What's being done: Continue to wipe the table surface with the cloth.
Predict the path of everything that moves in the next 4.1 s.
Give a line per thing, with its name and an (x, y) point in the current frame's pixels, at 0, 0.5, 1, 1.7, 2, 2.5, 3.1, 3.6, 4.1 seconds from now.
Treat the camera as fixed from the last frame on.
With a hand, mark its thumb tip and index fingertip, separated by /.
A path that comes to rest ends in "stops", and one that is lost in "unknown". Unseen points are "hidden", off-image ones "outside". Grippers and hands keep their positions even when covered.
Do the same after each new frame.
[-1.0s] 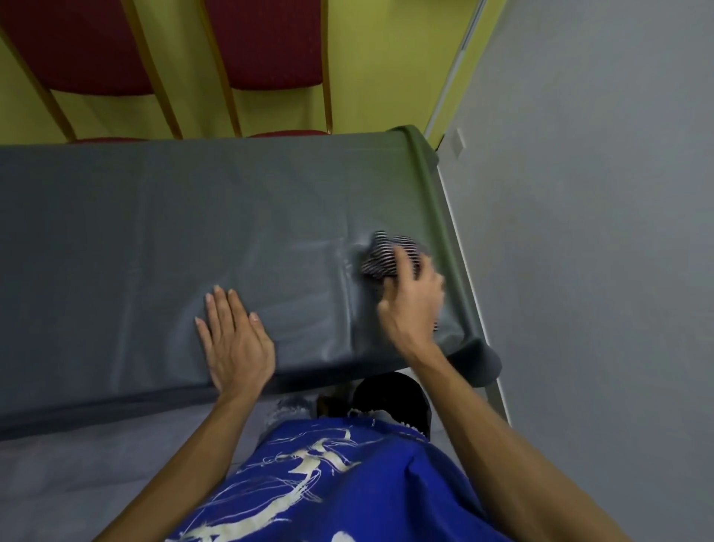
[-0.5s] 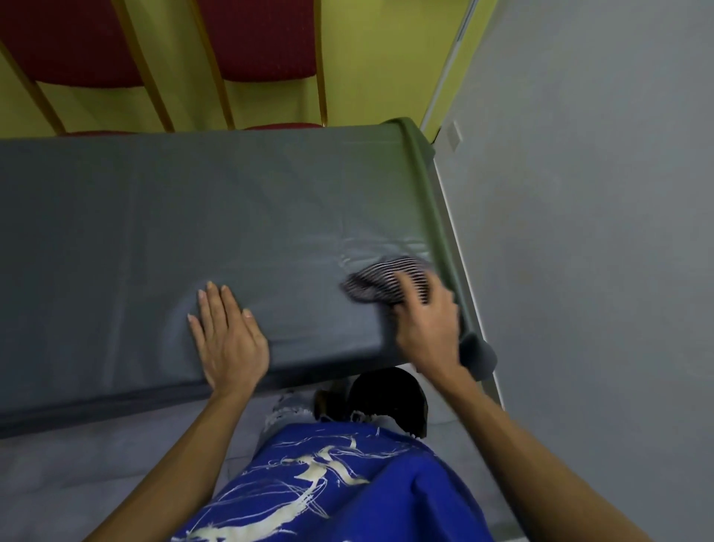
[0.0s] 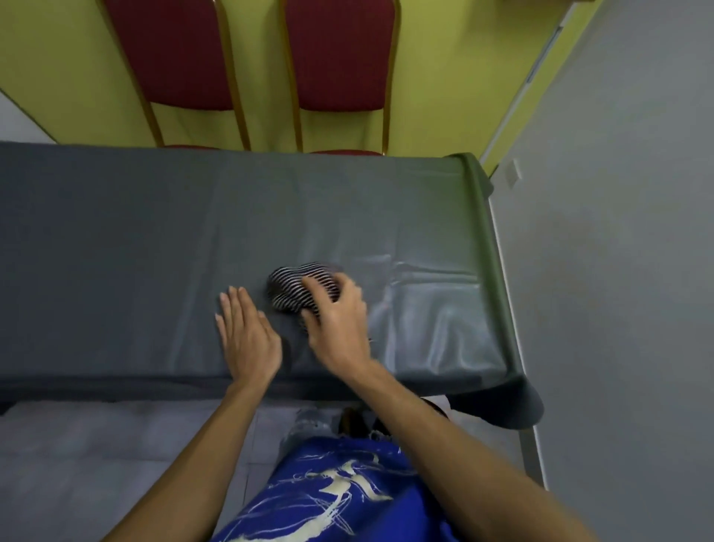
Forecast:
black-and-white striped cloth: (305, 289) (430, 246) (247, 292) (216, 278) (349, 226) (346, 276) (374, 306) (469, 302) (474, 309)
left hand: (253, 318)/(235, 295) (251, 319)/(234, 296) (202, 328)/(177, 313) (208, 326)/(184, 313) (209, 327)/(185, 312) (315, 300)/(298, 278) (352, 323)/(341, 296) stops
right hand: (308, 313)/(308, 276) (436, 262)/(447, 235) (267, 305)/(252, 275) (227, 297)/(216, 265) (359, 239)/(362, 214) (356, 298)/(354, 263) (378, 329)/(382, 295) (463, 320)/(477, 293) (476, 323)/(488, 297)

